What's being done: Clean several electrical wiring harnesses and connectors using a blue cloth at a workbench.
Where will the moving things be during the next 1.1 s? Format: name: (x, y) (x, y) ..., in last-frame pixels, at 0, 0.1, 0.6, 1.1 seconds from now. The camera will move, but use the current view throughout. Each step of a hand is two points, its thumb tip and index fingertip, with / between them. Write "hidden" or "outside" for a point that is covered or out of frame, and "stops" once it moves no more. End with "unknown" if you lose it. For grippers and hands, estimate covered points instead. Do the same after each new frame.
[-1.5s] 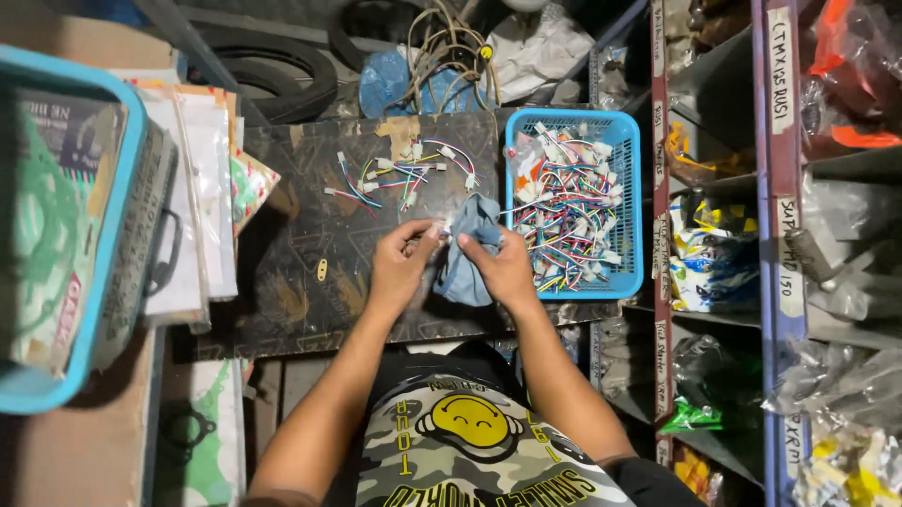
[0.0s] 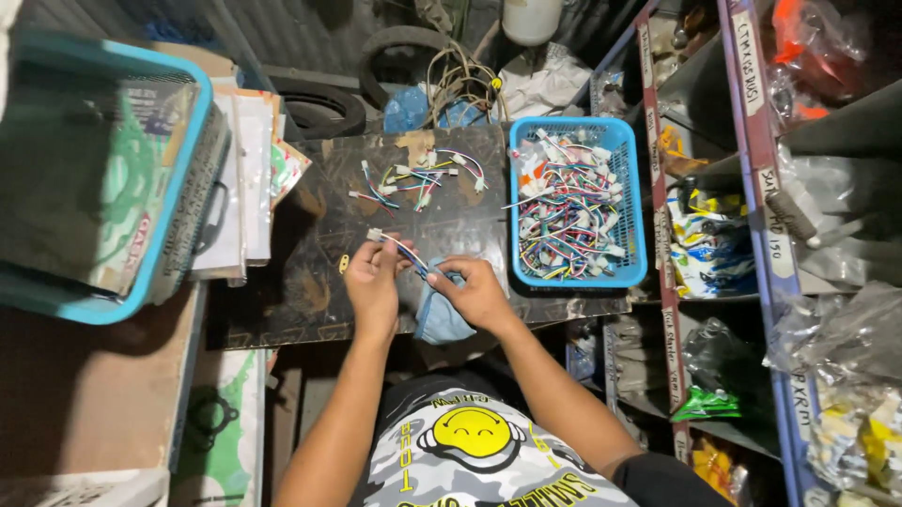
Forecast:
blue cloth: (443, 313) (428, 324) (421, 311) (461, 295)
small wiring harness with white connectors: (403, 251) (386, 259) (397, 286) hidden
left hand: (390, 242)/(396, 239) (368, 249)/(373, 244) (384, 277)/(387, 276) (452, 283)/(458, 281)
right hand: (431, 280)/(433, 280) (414, 291)/(415, 291) (429, 288)/(433, 257) (479, 256)/(465, 270)

